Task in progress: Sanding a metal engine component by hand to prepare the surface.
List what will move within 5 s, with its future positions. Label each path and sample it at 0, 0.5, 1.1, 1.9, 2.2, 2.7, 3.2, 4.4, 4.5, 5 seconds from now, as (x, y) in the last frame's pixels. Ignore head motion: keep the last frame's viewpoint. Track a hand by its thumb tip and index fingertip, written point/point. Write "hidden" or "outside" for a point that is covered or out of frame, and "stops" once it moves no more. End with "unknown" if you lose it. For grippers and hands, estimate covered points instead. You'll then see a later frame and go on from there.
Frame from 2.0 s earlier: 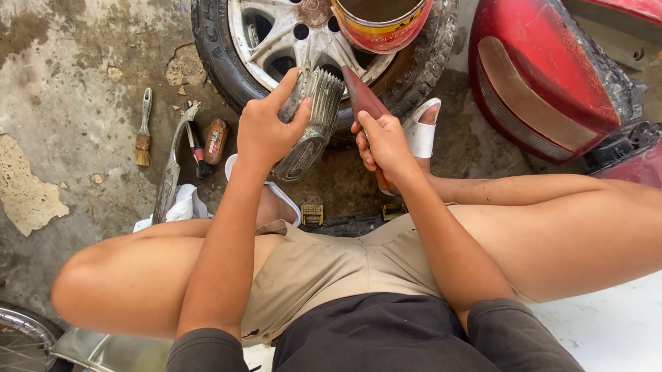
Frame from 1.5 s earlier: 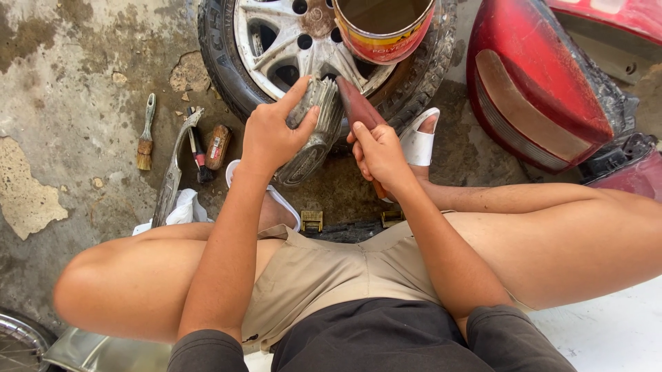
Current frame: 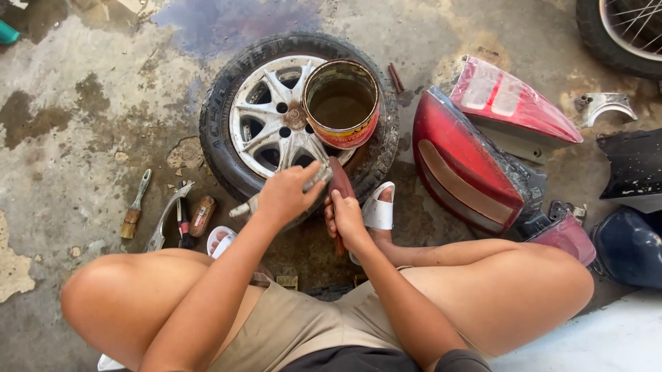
folded reddish-brown sandpaper: (340, 188) (339, 196) (358, 186) (357, 188) (358, 185) (358, 187) (352, 187) (354, 184) (350, 185) (350, 189)
left hand: (321, 186)/(319, 166) (315, 183)/(311, 163) (327, 193)/(328, 173) (328, 194)/(328, 173) (331, 194)/(333, 174) (332, 196)/(332, 174) (325, 191)/(325, 171) (325, 187)/(324, 167) (322, 184)/(322, 166) (320, 177)/(320, 159)
right hand: (337, 190)/(326, 202) (336, 197)/(327, 210) (351, 188)/(344, 202) (354, 190)/(346, 204) (356, 188)/(348, 202) (355, 192)/(347, 207) (351, 193)/(344, 207) (351, 191)/(343, 205) (350, 190)/(342, 206) (347, 193)/(339, 211)

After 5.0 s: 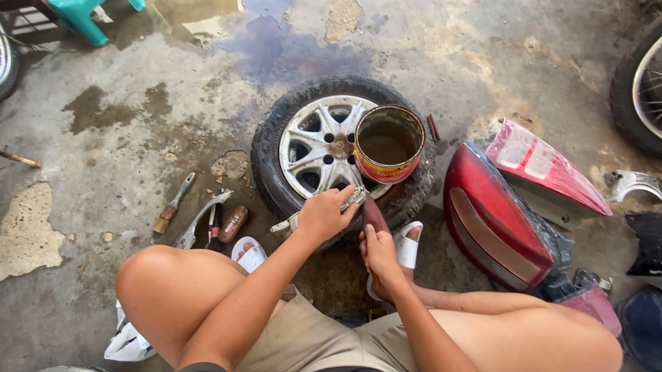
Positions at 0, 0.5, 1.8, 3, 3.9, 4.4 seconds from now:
left hand: (353, 204)/(354, 189) (352, 205)/(352, 188) (332, 197)/(326, 179) (349, 201)/(347, 182) (355, 205)/(355, 186) (361, 199)/(346, 195)

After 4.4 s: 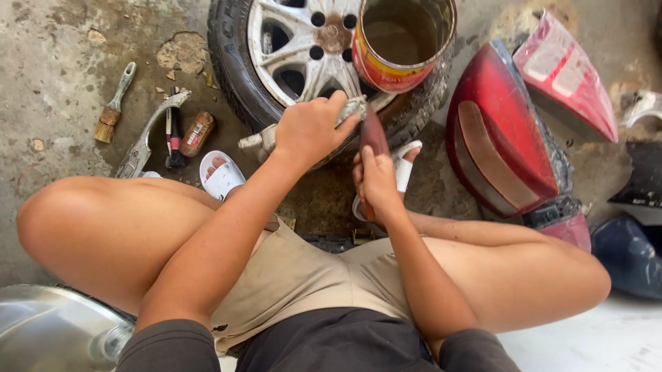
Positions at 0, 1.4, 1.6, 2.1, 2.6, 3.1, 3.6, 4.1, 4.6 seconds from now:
finned silver metal engine cover: (310, 130) (320, 135) (326, 142) (326, 143) (322, 132) (320, 134) (321, 137) (309, 128) (312, 128)
folded reddish-brown sandpaper: (372, 141) (387, 137) (390, 133) (389, 134) (384, 141) (383, 139) (389, 130) (394, 126) (378, 127)
left hand: (353, 117)/(335, 110) (366, 127)/(350, 117) (372, 134)/(358, 126) (370, 134)/(357, 124) (364, 125)/(347, 114) (364, 124)/(348, 113) (365, 131)/(351, 121) (348, 109)/(332, 106) (355, 112)/(334, 105)
right hand: (370, 147)/(355, 164) (383, 140)/(372, 156) (384, 135)/(376, 163) (380, 139)/(372, 169) (380, 147)/(371, 164) (379, 146)/(371, 161) (387, 132)/(376, 149) (396, 126)/(388, 136) (377, 133)/(367, 147)

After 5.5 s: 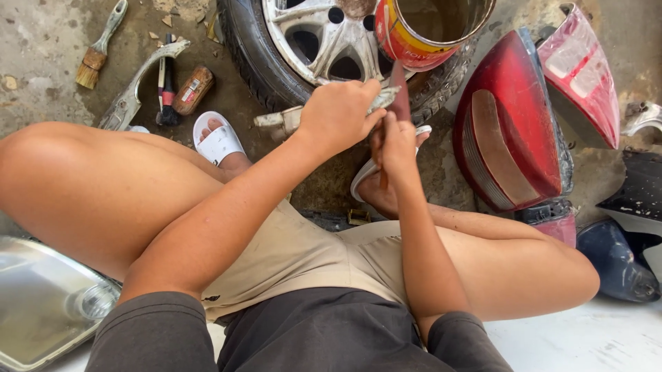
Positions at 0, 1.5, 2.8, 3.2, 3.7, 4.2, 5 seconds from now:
finned silver metal engine cover: (331, 116) (321, 103) (331, 121) (322, 102) (328, 112) (332, 120) (330, 109)
folded reddish-brown sandpaper: (398, 106) (400, 109) (395, 117) (386, 117) (394, 115) (399, 117) (391, 117)
left hand: (379, 110)/(364, 100) (355, 75)/(334, 62) (376, 118)/(369, 104) (369, 93)/(356, 85) (375, 116)/(366, 99) (377, 119)/(372, 105) (375, 109)/(366, 93)
right hand: (391, 111)/(375, 135) (406, 117)/(396, 129) (387, 122)/(373, 142) (381, 126)/(367, 144) (390, 121)/(376, 139) (391, 122)/(379, 139) (386, 127)/(373, 142)

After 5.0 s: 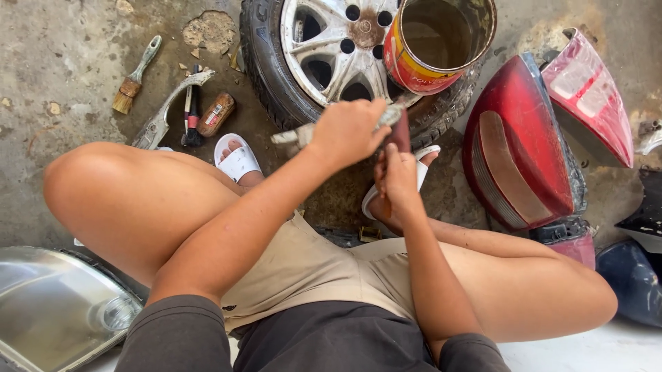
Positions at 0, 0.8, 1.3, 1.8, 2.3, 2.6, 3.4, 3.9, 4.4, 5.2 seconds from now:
finned silver metal engine cover: (339, 131) (334, 132) (339, 137) (340, 145) (333, 132) (335, 133) (336, 123) stops
folded reddish-brown sandpaper: (398, 136) (393, 141) (404, 134) (403, 135) (394, 137) (397, 135) (403, 130) (398, 130) (400, 132) (428, 127)
left hand: (382, 130)/(373, 115) (378, 132)/(369, 115) (383, 138)/(374, 123) (382, 141)/(378, 125) (375, 132)/(369, 116) (378, 134)/(373, 119) (368, 112)/(356, 99) (373, 118)/(359, 108) (379, 122)/(369, 112) (374, 115)/(358, 105)
right hand: (394, 145)/(381, 160) (388, 145)/(375, 164) (397, 141)/(384, 157) (396, 142)/(382, 165) (388, 147)/(376, 162) (389, 145)/(376, 162) (399, 138)/(391, 153) (394, 138)/(384, 157) (394, 140)/(385, 156) (441, 137)/(450, 159)

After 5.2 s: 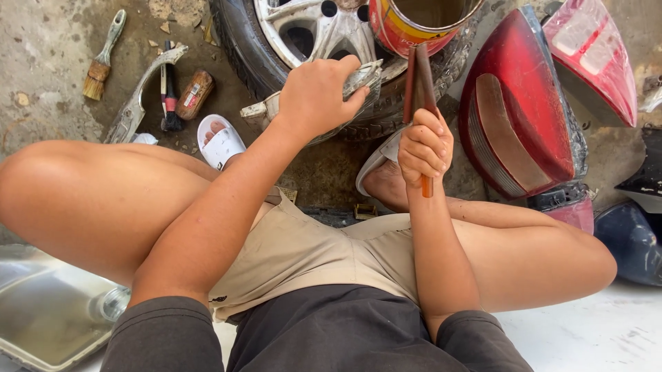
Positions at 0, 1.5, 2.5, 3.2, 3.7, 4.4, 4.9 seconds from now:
folded reddish-brown sandpaper: (420, 97) (390, 104) (384, 104) (377, 106) (384, 96) (385, 98) (379, 103)
right hand: (434, 108)/(444, 131) (389, 113)/(383, 135) (380, 111)/(376, 136) (372, 117)/(372, 142) (381, 105)/(380, 130) (380, 106)/(376, 131) (374, 108)/(369, 133)

